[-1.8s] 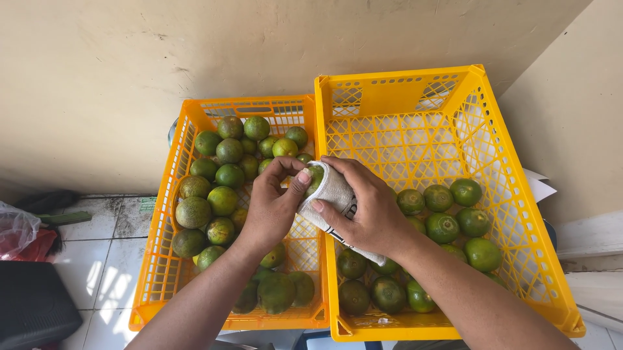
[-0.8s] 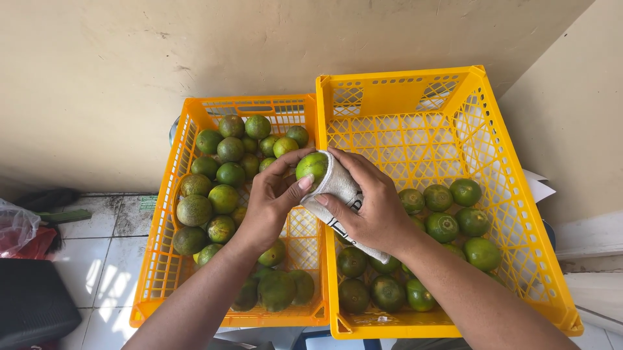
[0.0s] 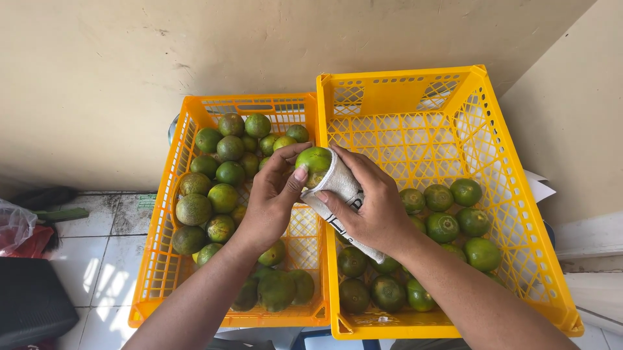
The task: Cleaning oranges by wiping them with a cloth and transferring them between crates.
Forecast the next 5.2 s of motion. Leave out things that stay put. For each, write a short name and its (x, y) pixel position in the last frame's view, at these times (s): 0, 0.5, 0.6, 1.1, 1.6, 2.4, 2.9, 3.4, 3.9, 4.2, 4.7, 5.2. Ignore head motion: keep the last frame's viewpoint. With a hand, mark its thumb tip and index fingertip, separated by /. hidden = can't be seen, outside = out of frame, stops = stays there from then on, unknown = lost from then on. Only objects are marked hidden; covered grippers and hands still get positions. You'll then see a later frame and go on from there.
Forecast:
left hand: (300, 168)/(308, 145) (295, 165)/(308, 144) (296, 166)/(309, 145) (300, 170)/(302, 158) (317, 181)/(319, 147) (317, 185)/(311, 161) (318, 187)/(321, 156) (303, 173)/(311, 157) (312, 184)/(318, 150) (303, 174)/(306, 153) (319, 188)/(321, 152) (318, 187)/(315, 153)

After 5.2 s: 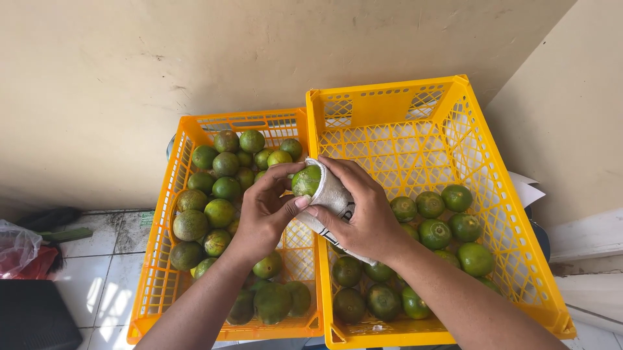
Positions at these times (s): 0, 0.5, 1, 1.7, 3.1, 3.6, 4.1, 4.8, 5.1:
left hand: (309, 199)/(305, 167) (289, 180)/(298, 172) (312, 205)/(314, 170) (306, 194)/(318, 178) (315, 197)/(312, 181) (305, 194)/(304, 170) (303, 192)/(302, 180) (306, 195)/(302, 170) (310, 196)/(310, 173)
right hand: (310, 208)/(315, 156) (309, 212)/(311, 162) (312, 216)/(313, 164) (315, 208)/(321, 153) (311, 217)/(312, 167) (315, 219)/(321, 171) (313, 211)/(319, 175) (323, 207)/(328, 173) (320, 209)/(324, 178)

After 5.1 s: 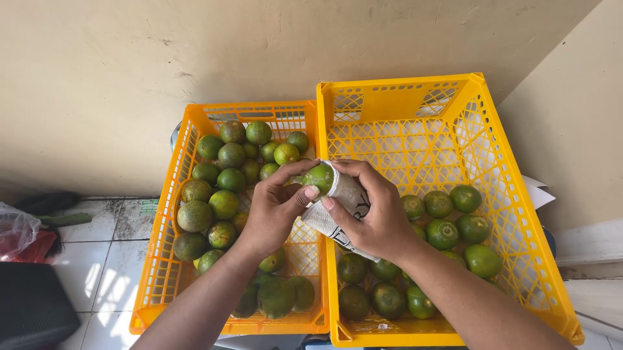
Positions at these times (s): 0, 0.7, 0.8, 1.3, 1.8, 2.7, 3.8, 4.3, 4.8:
white cloth with printed lettering: (346, 201) (342, 201) (342, 201) (340, 199) (340, 206) (338, 210) (333, 206) stops
left hand: (318, 189)/(317, 166) (305, 180)/(312, 167) (302, 179)/(305, 164) (296, 176)/(305, 164) (317, 194)/(323, 165) (317, 200)/(316, 163) (299, 177)/(307, 169) (295, 178)/(300, 169) (308, 199)/(318, 161)
right hand: (328, 203)/(333, 171) (324, 204)/(329, 171) (326, 203)/(331, 170) (322, 205)/(328, 167) (329, 201)/(330, 168) (334, 198)/(334, 163) (317, 209)/(323, 169) (318, 208)/(319, 167) (329, 200)/(328, 159)

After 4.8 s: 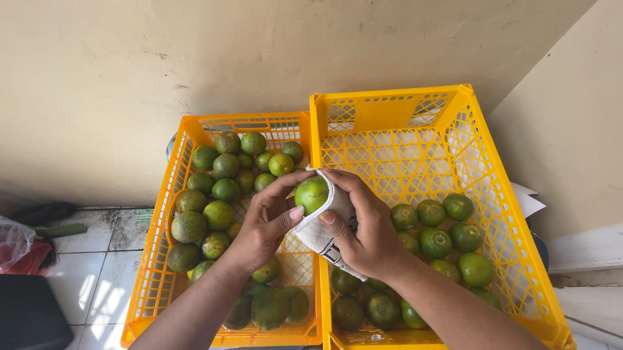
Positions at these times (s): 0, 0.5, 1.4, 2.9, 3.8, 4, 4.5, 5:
left hand: (303, 214)/(313, 175) (303, 203)/(306, 183) (311, 210)/(320, 175) (299, 193)/(304, 179) (293, 189)/(305, 189) (308, 202)/(315, 181) (299, 193)/(308, 176) (292, 186)/(303, 184)
right hand: (324, 215)/(323, 174) (317, 218)/(320, 172) (330, 208)/(324, 170) (315, 213)/(315, 170) (312, 219)/(312, 177) (331, 202)/(329, 167) (316, 216)/(321, 166) (313, 222)/(313, 172)

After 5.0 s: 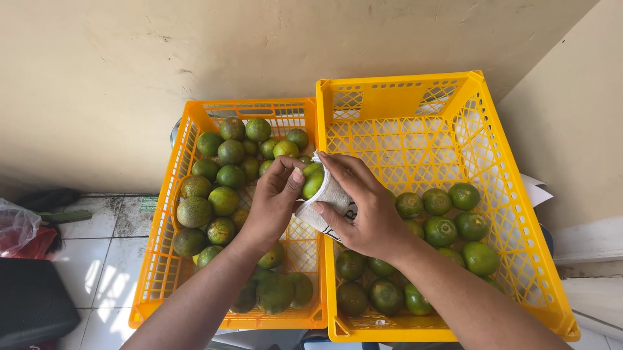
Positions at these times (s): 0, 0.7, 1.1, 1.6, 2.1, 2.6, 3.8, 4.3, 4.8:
left hand: (296, 169)/(307, 168) (293, 169)/(302, 172) (308, 182)/(315, 164) (321, 198)/(320, 165) (312, 188)/(318, 152) (297, 170)/(315, 152) (314, 191)/(313, 162) (297, 175)/(305, 154) (305, 188)/(310, 154)
right hand: (318, 205)/(319, 155) (313, 212)/(310, 159) (324, 200)/(328, 145) (321, 202)/(327, 164) (336, 187)/(323, 157) (321, 196)/(322, 154) (322, 194)/(318, 158) (326, 193)/(321, 151) (339, 185)/(326, 148)

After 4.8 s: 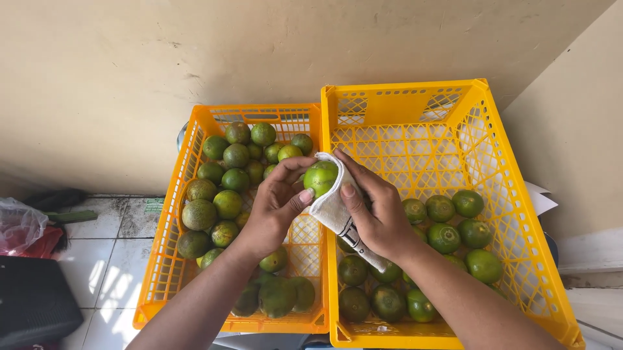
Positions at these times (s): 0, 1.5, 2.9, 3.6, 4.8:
green orange: (320, 179) (323, 176) (312, 189) (321, 181) (319, 176)
white cloth with printed lettering: (337, 207) (334, 205) (333, 204) (337, 210) (351, 184)
left hand: (311, 192)/(316, 158) (311, 183)/(318, 167) (300, 169)/(318, 184) (314, 188)/(309, 165) (306, 177)/(312, 158)
right hand: (345, 189)/(333, 153) (336, 196)/(338, 154) (320, 210)/(321, 167) (331, 201)/(330, 157) (340, 199)/(340, 156)

